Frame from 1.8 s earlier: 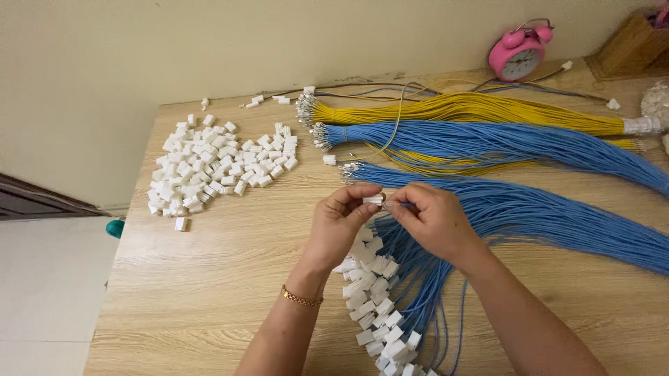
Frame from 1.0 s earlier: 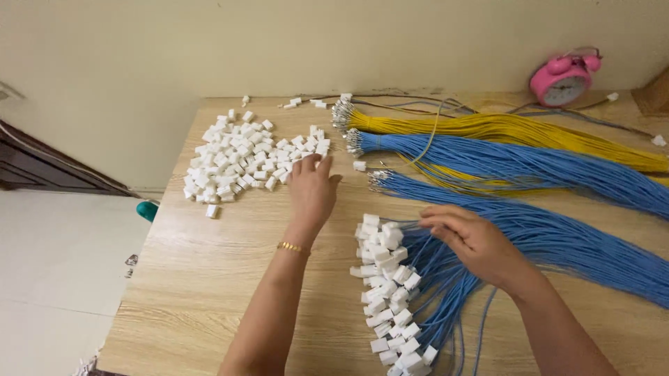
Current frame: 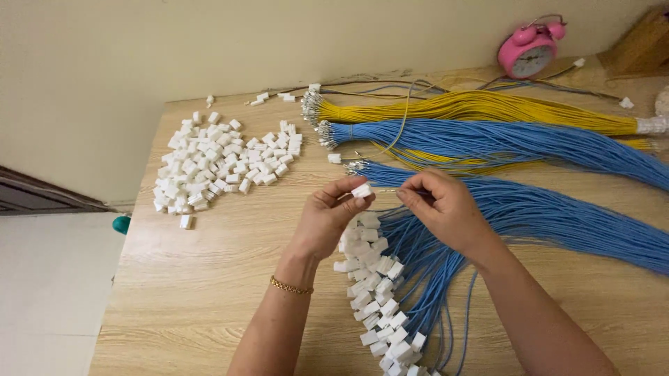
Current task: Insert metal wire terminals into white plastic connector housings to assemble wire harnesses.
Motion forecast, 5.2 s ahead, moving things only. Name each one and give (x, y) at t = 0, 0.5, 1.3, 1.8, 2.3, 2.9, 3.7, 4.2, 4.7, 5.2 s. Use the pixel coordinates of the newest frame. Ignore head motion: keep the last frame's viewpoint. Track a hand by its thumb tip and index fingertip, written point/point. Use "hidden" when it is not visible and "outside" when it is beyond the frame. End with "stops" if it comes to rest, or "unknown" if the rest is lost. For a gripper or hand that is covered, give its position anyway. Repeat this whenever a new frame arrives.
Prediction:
white connector housing: (362, 191) (369, 194) (379, 204) (348, 215) (348, 215) (348, 215) hidden hidden hidden hidden
white connector housing: hidden hidden hidden hidden hidden (288, 183) (353, 184) (375, 184) (362, 182) (364, 185)
blue wire with metal terminal: (395, 190) (396, 195) (393, 207) (372, 215) hidden hidden hidden hidden hidden hidden
blue wire with metal terminal: hidden hidden hidden hidden hidden (400, 170) (384, 188) stops
left hand: (361, 199)/(362, 182) (367, 200)/(371, 183) (378, 206)/(386, 194) (375, 260)/(379, 250) (272, 189)/(264, 181) (294, 188)/(284, 177) (353, 189)/(352, 172) (366, 189)/(368, 184) (352, 178)/(360, 170) (355, 183)/(362, 175)
right hand: (400, 195)/(405, 196) (399, 202)/(405, 201) (394, 212)/(400, 209) (377, 190)/(383, 183) (363, 191)/(371, 184) (404, 178)/(405, 173) (389, 196)/(390, 191) (389, 192)/(386, 189) (391, 193)/(391, 193) (391, 193)/(394, 196)

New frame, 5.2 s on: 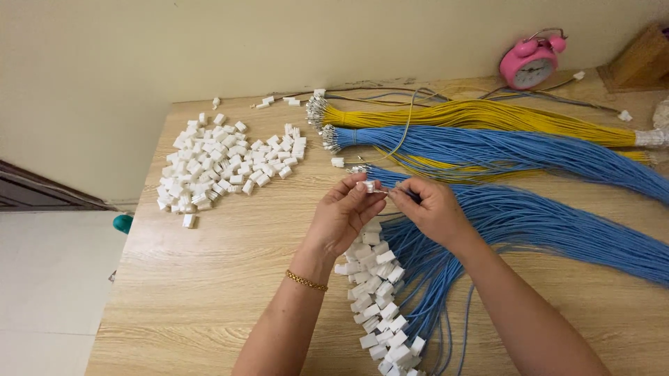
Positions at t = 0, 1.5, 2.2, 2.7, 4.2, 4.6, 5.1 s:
white connector housing: (367, 187) (352, 216) hidden hidden hidden hidden hidden
white connector housing: hidden hidden (372, 189) (368, 191) (352, 219) stops
blue wire with metal terminal: (387, 192) (377, 215) hidden hidden hidden hidden hidden
blue wire with metal terminal: hidden (390, 189) (389, 192) (389, 192) (378, 219) hidden hidden
blue wire with metal terminal: hidden hidden hidden hidden hidden (381, 173) (388, 189)
left hand: (358, 185)/(365, 178) (294, 186)/(295, 177) (363, 193)/(369, 183) (363, 195)/(369, 184) (334, 219)/(334, 207) (285, 177)/(280, 164) (281, 175)/(285, 166)
right hand: (393, 196)/(396, 199) (396, 195)/(397, 195) (394, 195)/(397, 199) (395, 196)/(399, 201) (382, 194)/(387, 185) (386, 177)/(391, 176) (391, 187)/(400, 186)

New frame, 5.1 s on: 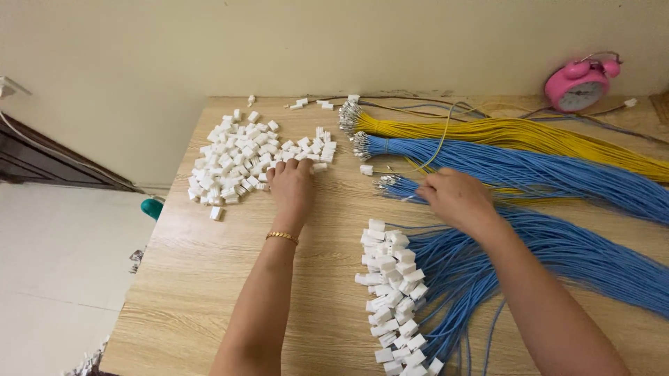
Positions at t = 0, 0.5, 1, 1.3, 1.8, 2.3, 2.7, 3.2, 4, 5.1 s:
white connector housing: hidden (381, 182) (393, 188) (400, 192) (401, 197) (406, 238) hidden hidden hidden hidden
blue wire with metal terminal: (414, 195) (416, 187) (413, 198) (416, 198) (417, 201) (422, 226) hidden hidden hidden hidden
blue wire with metal terminal: hidden hidden hidden hidden hidden hidden hidden (411, 178) (410, 199) (412, 199)
left hand: (306, 172)/(311, 164) (372, 181)/(378, 173) (381, 178)/(390, 184) (389, 182)/(396, 187) (410, 197)/(404, 195) (415, 244)/(404, 225) (359, 212)/(359, 202) (323, 171)/(322, 162) (377, 187)/(387, 170) (383, 189)/(386, 182)
right hand: (418, 193)/(427, 192) (423, 194)/(422, 193) (422, 205)/(423, 208) (422, 204)/(424, 209) (419, 209)/(425, 211) (430, 224)/(425, 223) (408, 201)/(413, 198) (419, 188)/(419, 185) (417, 205)/(418, 203) (416, 208)/(424, 203)

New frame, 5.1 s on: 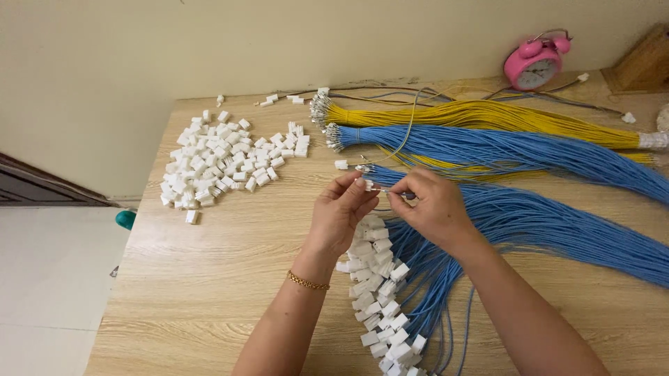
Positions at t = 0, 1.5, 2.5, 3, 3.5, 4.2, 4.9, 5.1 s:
white connector housing: (368, 185) (349, 203) (349, 203) (349, 203) (349, 203) hidden hidden hidden
blue wire with metal terminal: (385, 189) (370, 205) (370, 205) (370, 205) (370, 205) hidden hidden hidden
small bunch of blue wires: hidden hidden (410, 167) (412, 169) (413, 175) (397, 188) (403, 181) (403, 181)
left hand: (358, 182)/(360, 175) (351, 223)/(343, 211) (301, 158)/(306, 133) (308, 196)/(309, 173) (315, 147)/(309, 140) (358, 189)/(363, 174) (372, 189)/(373, 191) (368, 186)/(374, 181)
right hand: (390, 197)/(397, 192) (373, 190)/(379, 179) (408, 176)/(410, 166) (412, 180)/(411, 174) (410, 187)/(412, 182) (386, 197)/(394, 195) (397, 186)/(396, 188) (396, 189)/(397, 188)

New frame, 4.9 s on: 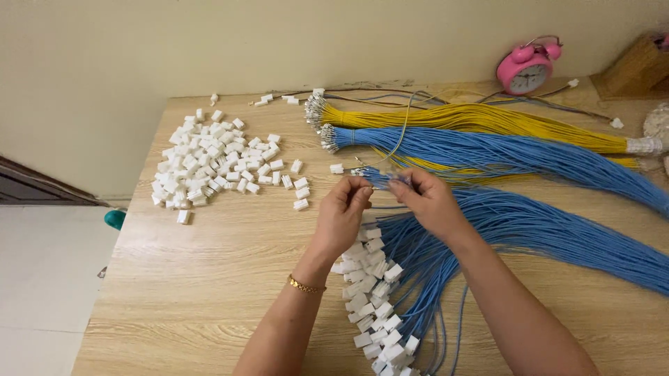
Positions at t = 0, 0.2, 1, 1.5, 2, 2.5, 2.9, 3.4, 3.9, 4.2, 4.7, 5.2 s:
white connector housing: hidden (369, 183) (367, 184) (367, 186) (378, 189) (377, 214) (348, 195) (348, 195) hidden hidden hidden hidden
white connector housing: (301, 205) (301, 205) (301, 205) (301, 205) (301, 205) (301, 205) (308, 197) (318, 187) (365, 174) (372, 176) (373, 177) (380, 182)
blue wire with metal terminal: (384, 189) (385, 185) (388, 187) (389, 188) (391, 191) (393, 208) (370, 203) (370, 203) hidden hidden hidden hidden
small bunch of blue wires: (399, 181) (400, 181) (408, 183) (408, 186) (405, 192) (423, 183) (404, 179) (404, 181) (409, 182) (407, 185) (408, 186) (407, 191)
left hand: (369, 188)/(370, 190) (364, 185)/(371, 180) (361, 184)/(371, 172) (362, 187)/(369, 177) (372, 190)/(377, 183) (376, 213)/(376, 208) (303, 207)/(291, 196) (325, 192)/(320, 179) (357, 170)/(362, 163) (362, 169)/(366, 170) (362, 174)/(367, 167) (371, 180)/(374, 175)
right hand: (394, 186)/(393, 188) (392, 188)/(393, 188) (397, 189)/(400, 192) (395, 192)/(399, 195) (388, 195)/(395, 195) (412, 186)/(401, 193) (396, 185)/(393, 185) (393, 188)/(393, 188) (396, 187)/(397, 188) (391, 189)/(394, 194) stops

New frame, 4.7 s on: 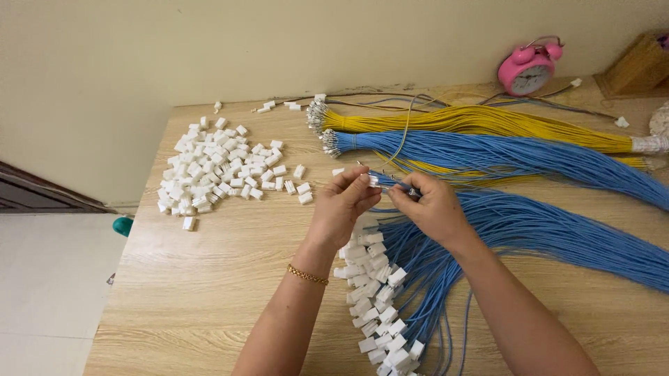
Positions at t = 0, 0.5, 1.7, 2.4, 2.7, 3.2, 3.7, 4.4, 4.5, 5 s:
white connector housing: (373, 181) (380, 186) (351, 189) hidden hidden hidden hidden hidden hidden hidden
white connector housing: (305, 197) (305, 197) (308, 197) (359, 188) (360, 189) (365, 194) (367, 197) (367, 200) (353, 187) (351, 185)
blue wire with metal terminal: (388, 187) (391, 189) (372, 199) hidden hidden hidden hidden hidden hidden hidden
small bunch of blue wires: (408, 189) (407, 193) (408, 192) (410, 195) (410, 195) (405, 204) (394, 209) (390, 211) (386, 212) hidden
grey wire with white connector: (406, 132) (406, 132) (406, 132) (406, 132) (406, 132) (406, 132) (406, 132) (406, 132) (406, 132) (407, 117)
left hand: (362, 178)/(367, 170) (371, 183)/(374, 179) (311, 202)/(303, 194) (357, 192)/(362, 180) (356, 190)/(362, 180) (361, 194)/(367, 183) (367, 198)/(372, 190) (362, 201)/(367, 190) (340, 178)/(341, 160) (338, 154)/(336, 147)
right hand: (391, 191)/(399, 196) (390, 193)/(394, 195) (391, 196)/(391, 194) (390, 197)/(390, 194) (389, 199)/(393, 194) (389, 204)/(394, 197) (382, 209)/(386, 201) (378, 214)/(380, 205) (379, 211)/(377, 207) (404, 181)/(403, 177)

